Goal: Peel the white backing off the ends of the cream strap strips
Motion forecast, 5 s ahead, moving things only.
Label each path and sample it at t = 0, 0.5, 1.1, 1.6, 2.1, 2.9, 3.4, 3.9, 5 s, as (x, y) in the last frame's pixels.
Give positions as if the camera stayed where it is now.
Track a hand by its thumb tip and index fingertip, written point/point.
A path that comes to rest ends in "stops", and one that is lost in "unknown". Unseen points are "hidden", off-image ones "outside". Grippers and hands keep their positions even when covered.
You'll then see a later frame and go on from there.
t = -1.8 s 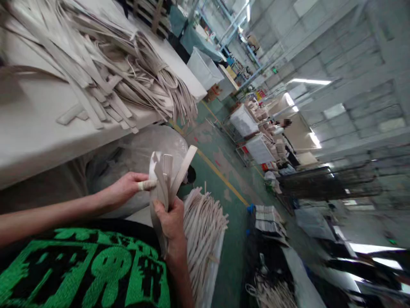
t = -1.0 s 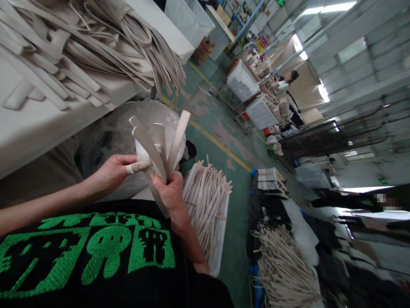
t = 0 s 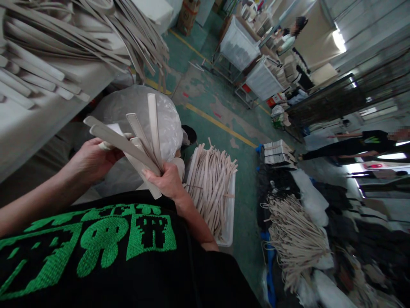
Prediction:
bundle of cream strap strips: (147, 154) (145, 155) (149, 166) (149, 169) (149, 165) (151, 154) (161, 147) (171, 140) (185, 139)
white backing strip: (115, 135) (128, 147) (119, 150) (117, 154) (109, 144) (130, 157) (143, 173) (142, 166) (149, 174)
left hand: (128, 140)/(123, 140) (134, 158)/(134, 159) (126, 152)/(122, 151) (129, 163)/(124, 160) (128, 157)/(124, 155) (139, 161)/(137, 158) (125, 143)/(129, 136) (148, 162)/(148, 169) (157, 178)/(155, 178)
right hand: (141, 171)/(143, 170) (137, 172)/(140, 170) (143, 185)/(145, 186) (144, 187)/(145, 184) (141, 182)/(144, 180) (132, 169)/(138, 168) unknown

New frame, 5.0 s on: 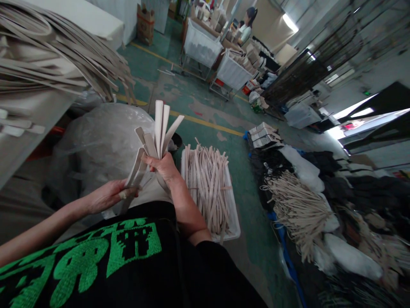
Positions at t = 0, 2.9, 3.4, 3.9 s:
bundle of cream strap strips: (158, 145) hidden hidden (155, 155)

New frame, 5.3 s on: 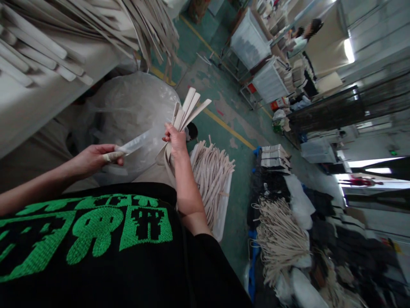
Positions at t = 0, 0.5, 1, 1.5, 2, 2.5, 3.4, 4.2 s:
bundle of cream strap strips: (181, 121) (193, 122) (173, 134) (147, 148) (140, 147) (141, 147) (135, 148) (164, 147)
white backing strip: (133, 145) (128, 159) (109, 145) (107, 135) (102, 136) (104, 136) (111, 139) (96, 129)
left hand: (124, 155)/(120, 157) (110, 169)/(109, 159) (110, 147)/(110, 146) (104, 133)/(109, 130) (104, 133)/(106, 133) (110, 136)/(111, 137) (127, 149)/(128, 149) (128, 144)/(125, 146)
right hand: (164, 122)/(166, 130) (180, 121)/(179, 126) unknown

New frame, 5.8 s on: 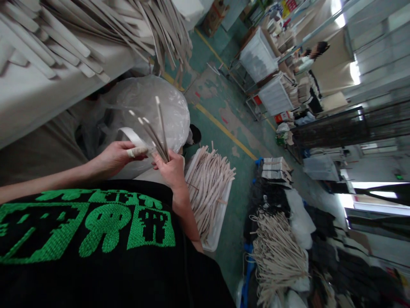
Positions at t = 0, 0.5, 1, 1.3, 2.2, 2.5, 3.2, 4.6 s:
bundle of cream strap strips: (160, 145) (154, 145) (164, 147) (167, 145) (211, 163) (206, 156) (212, 160) (179, 138)
white backing strip: (132, 137) (133, 138) (129, 133) (133, 139) (156, 177) (154, 167) (140, 161) (153, 156)
left hand: (147, 147)/(143, 149) (146, 148)/(143, 150) (143, 145)/(142, 148) (143, 148)/(142, 152) (131, 141)/(139, 144) (129, 137)/(130, 149) (129, 127)/(135, 123) (164, 158)/(161, 161)
right hand: (153, 153)/(157, 158) (151, 154)/(154, 158) (152, 154)/(155, 158) (159, 149)/(158, 152) (181, 181)/(178, 180) (175, 164)/(171, 166) (193, 164)/(188, 170) (170, 142)/(170, 147)

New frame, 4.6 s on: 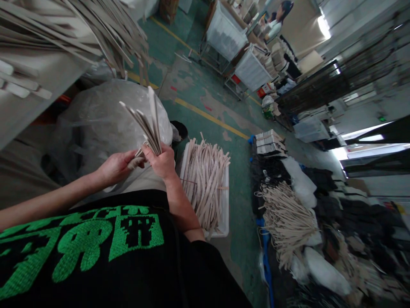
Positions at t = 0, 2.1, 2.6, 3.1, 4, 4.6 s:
bundle of cream strap strips: (152, 139) hidden hidden (185, 163) (168, 156) (112, 145)

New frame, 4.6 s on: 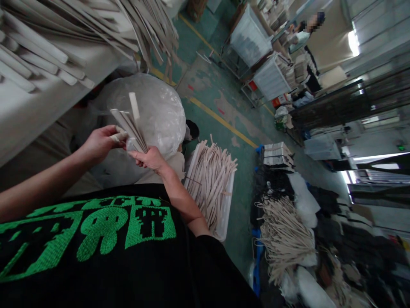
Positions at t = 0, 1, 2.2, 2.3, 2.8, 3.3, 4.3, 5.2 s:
bundle of cream strap strips: (136, 139) (150, 131) (133, 145) (132, 144) (139, 142) (146, 145) (150, 141) (169, 146)
white backing strip: (130, 144) (135, 153) (124, 149) (125, 150) (127, 149) (112, 135) (129, 138) (115, 132)
left hand: (129, 134)/(124, 138) (128, 161)/(127, 163) (124, 138)/(127, 145) (126, 140)/(128, 146) (128, 148)/(127, 147) (129, 146)/(128, 146) (144, 146)/(142, 146) (137, 147)/(136, 145)
right hand: (126, 153)/(134, 159) (140, 141)/(142, 147) (124, 157)/(128, 159) (124, 156)/(129, 159) (133, 154)/(136, 151) (140, 155)/(138, 144) (150, 155)/(149, 139) (150, 157)/(149, 141)

